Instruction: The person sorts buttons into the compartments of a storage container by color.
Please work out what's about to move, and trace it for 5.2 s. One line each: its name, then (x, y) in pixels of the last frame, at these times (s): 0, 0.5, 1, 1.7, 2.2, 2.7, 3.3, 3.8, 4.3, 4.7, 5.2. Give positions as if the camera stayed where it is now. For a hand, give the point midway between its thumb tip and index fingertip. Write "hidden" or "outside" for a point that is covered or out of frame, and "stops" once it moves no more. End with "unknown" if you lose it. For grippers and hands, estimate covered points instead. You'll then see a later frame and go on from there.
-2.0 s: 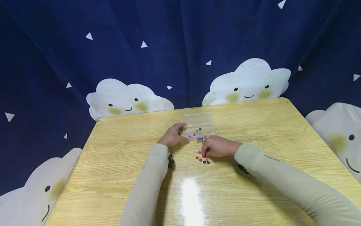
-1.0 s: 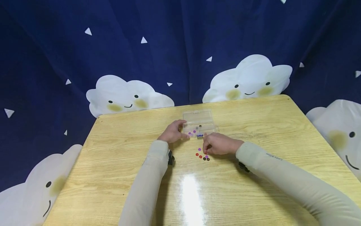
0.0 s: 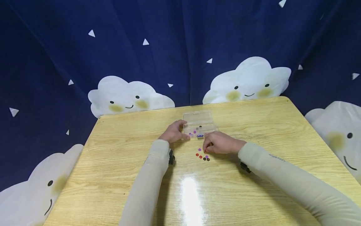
red button: (206, 151) (206, 145) (211, 139) (212, 130) (209, 128) (209, 127) (208, 127) (207, 131) stops
right hand: (206, 150) (207, 144) (212, 139) (212, 130) (210, 128) (210, 125) (210, 126) (210, 126) (210, 127) (206, 132) (203, 141)

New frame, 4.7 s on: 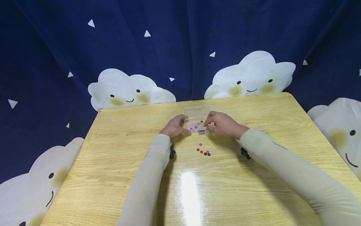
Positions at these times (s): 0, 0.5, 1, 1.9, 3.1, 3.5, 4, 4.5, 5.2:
purple button: (208, 152) (208, 152) (208, 152) (208, 152) (207, 152) (208, 148) (206, 136) (207, 125) (203, 119)
right hand: (207, 128) (205, 137) (209, 148) (208, 151) (208, 152) (209, 147) (208, 136) (208, 125) (205, 119)

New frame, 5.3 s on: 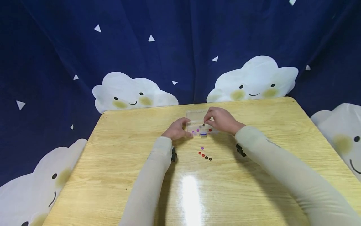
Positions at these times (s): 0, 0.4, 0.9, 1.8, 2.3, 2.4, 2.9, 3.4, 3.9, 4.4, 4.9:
purple button: (205, 122) (201, 124) (197, 128) (197, 129) stops
right hand: (207, 123) (202, 124) (199, 127) (199, 127) (203, 127) (204, 128) (207, 138) (209, 150) (210, 157) stops

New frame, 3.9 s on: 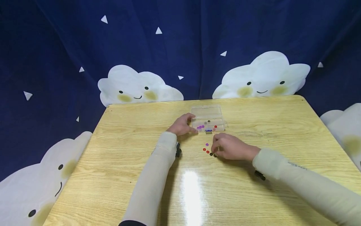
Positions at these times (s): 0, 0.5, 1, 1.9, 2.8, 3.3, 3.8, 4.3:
black button: (215, 156) (215, 156) (214, 155) (214, 156) (213, 156) (214, 154) (214, 149) (215, 141)
right hand: (215, 154) (215, 156) (216, 155) (216, 156) (214, 155) (216, 152) (216, 148) (217, 142)

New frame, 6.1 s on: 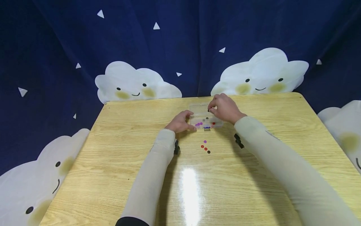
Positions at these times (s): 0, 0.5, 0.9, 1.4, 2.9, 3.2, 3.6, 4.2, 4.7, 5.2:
black button: (208, 110) (206, 113) (208, 114) (211, 116) stops
right hand: (211, 111) (208, 113) (210, 113) (212, 113) (209, 112) (209, 117) (205, 128) (205, 143) (208, 150) (208, 150)

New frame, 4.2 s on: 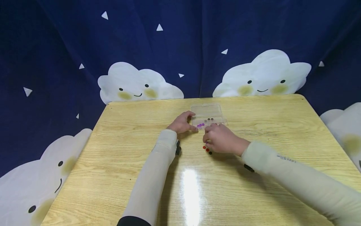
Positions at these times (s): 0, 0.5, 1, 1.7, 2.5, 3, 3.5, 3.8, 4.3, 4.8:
red button: (208, 150) (208, 150) (207, 150) (206, 149) (206, 149) (206, 149) hidden hidden hidden (215, 120)
right hand: (207, 144) (210, 151) (210, 151) (208, 150) (208, 150) (208, 150) (210, 145) (212, 140) (211, 129) (216, 120)

